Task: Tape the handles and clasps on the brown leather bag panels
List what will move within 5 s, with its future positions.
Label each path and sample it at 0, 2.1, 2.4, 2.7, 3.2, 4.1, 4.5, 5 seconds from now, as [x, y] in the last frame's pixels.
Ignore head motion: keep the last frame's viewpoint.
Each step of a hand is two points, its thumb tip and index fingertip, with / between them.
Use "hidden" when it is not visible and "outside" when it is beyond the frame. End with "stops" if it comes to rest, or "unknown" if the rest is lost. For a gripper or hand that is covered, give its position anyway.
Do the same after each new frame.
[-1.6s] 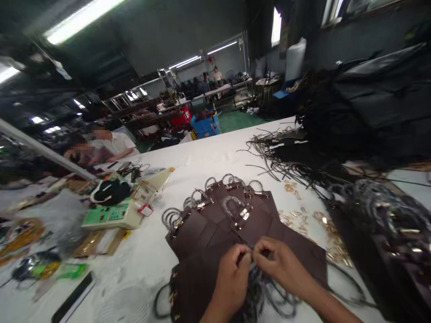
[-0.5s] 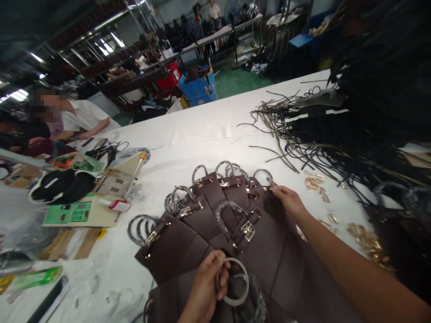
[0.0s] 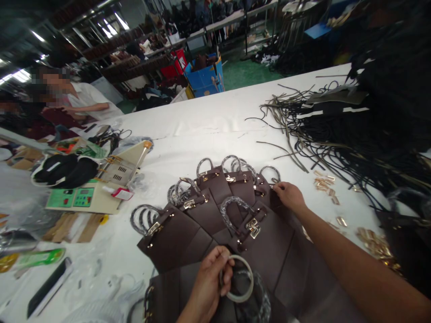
roll of clear tape: [237, 279] outside outside outside outside outside outside [177, 319]
brown leather bag panel with clasp: [291, 271] outside outside outside outside [204, 306] [213, 291] [188, 293]
left hand: [227, 250]/[230, 262] outside outside outside outside [144, 320]/[160, 305] [172, 299]/[184, 293] [170, 297]/[186, 272]
right hand: [274, 187]/[274, 190] outside [173, 299]/[182, 291] [177, 297]/[181, 287] outside [199, 236]/[213, 229] [211, 225]/[228, 225] [189, 230]/[205, 222]

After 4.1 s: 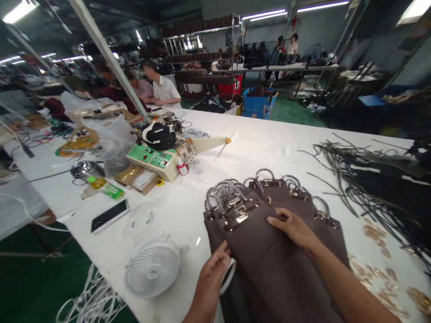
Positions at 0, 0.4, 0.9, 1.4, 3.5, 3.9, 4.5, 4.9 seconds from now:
roll of clear tape: [227, 275] [233, 278] [232, 276] [232, 277] hidden outside outside outside
brown leather bag panel with clasp: [273, 269] [279, 263] [278, 248] [282, 243] hidden hidden hidden hidden
left hand: [228, 256]/[231, 255] [236, 256]/[239, 259] [235, 254]/[234, 247] [234, 253]/[232, 247] unknown
right hand: [269, 218]/[274, 219] [280, 214]/[289, 222] [275, 207]/[282, 208] [285, 202]/[299, 197] unknown

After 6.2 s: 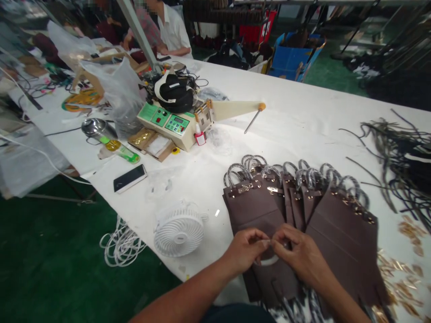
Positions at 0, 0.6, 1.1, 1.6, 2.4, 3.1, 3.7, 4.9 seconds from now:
roll of clear tape: [267, 253] [259, 237] [246, 213] [240, 212] [242, 212] [246, 207] [245, 208] [243, 226]
brown leather bag panel with clasp: [259, 229] [259, 229] [259, 229] [259, 229] [259, 229] [259, 229] [259, 229] [261, 239]
left hand: [271, 243]/[268, 244] [256, 221]/[256, 222] [245, 205]/[247, 209] [233, 204]/[235, 201] [234, 204]/[236, 201] [236, 199]/[238, 198] [236, 200]/[237, 199] [235, 214]/[237, 215]
right hand: [275, 242]/[281, 251] [262, 213]/[265, 218] [250, 192]/[251, 195] [248, 192]/[248, 194] [251, 192]/[253, 197] [250, 194]/[253, 200] [249, 190]/[251, 195] [244, 192]/[243, 193]

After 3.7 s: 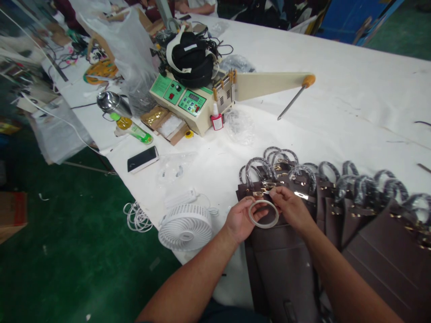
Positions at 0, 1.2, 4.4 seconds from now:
roll of clear tape: [263, 214] [258, 233] outside
brown leather bag panel with clasp: [279, 256] [278, 253] outside
left hand: [252, 202]/[255, 201] [249, 217]/[252, 219] outside
right hand: [270, 192]/[271, 197] [262, 192]/[261, 192] outside

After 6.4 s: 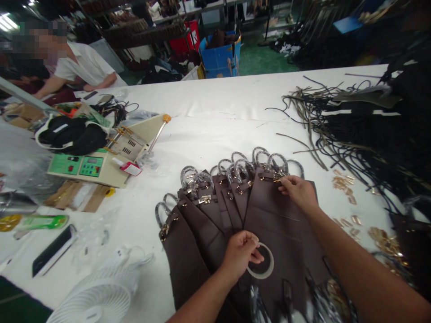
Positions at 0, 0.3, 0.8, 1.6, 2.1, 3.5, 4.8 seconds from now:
roll of clear tape: [260, 260] [260, 260] [260, 260] [255, 251] [254, 249] [256, 254] [244, 239]
brown leather bag panel with clasp: [276, 233] [276, 233] [276, 234] [267, 262] stops
brown leather bag panel with clasp: hidden hidden hidden [290, 218] [290, 218] [290, 218] [321, 233]
left hand: [259, 239]/[257, 244] [259, 239]/[257, 243] [259, 240]/[258, 243] [260, 258]/[248, 225] [260, 250]/[260, 236] [253, 233]/[255, 238] [244, 225]/[246, 228]
right hand: [281, 179]/[280, 182] [280, 179]/[280, 180] [277, 180]/[278, 183] [268, 238]/[263, 229] [265, 246]/[268, 254] [276, 172]/[278, 172] [328, 179]/[334, 182]

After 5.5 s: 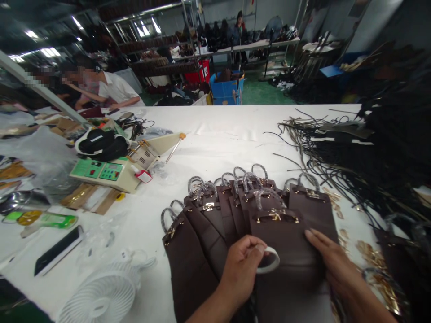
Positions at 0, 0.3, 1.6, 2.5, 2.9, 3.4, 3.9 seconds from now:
roll of clear tape: [267, 260] [262, 249] [256, 245] [258, 245] [258, 250] stops
brown leather bag panel with clasp: [290, 274] [324, 252] stops
left hand: [263, 245]/[266, 250] [267, 247]/[269, 243] [253, 230]/[254, 232] unknown

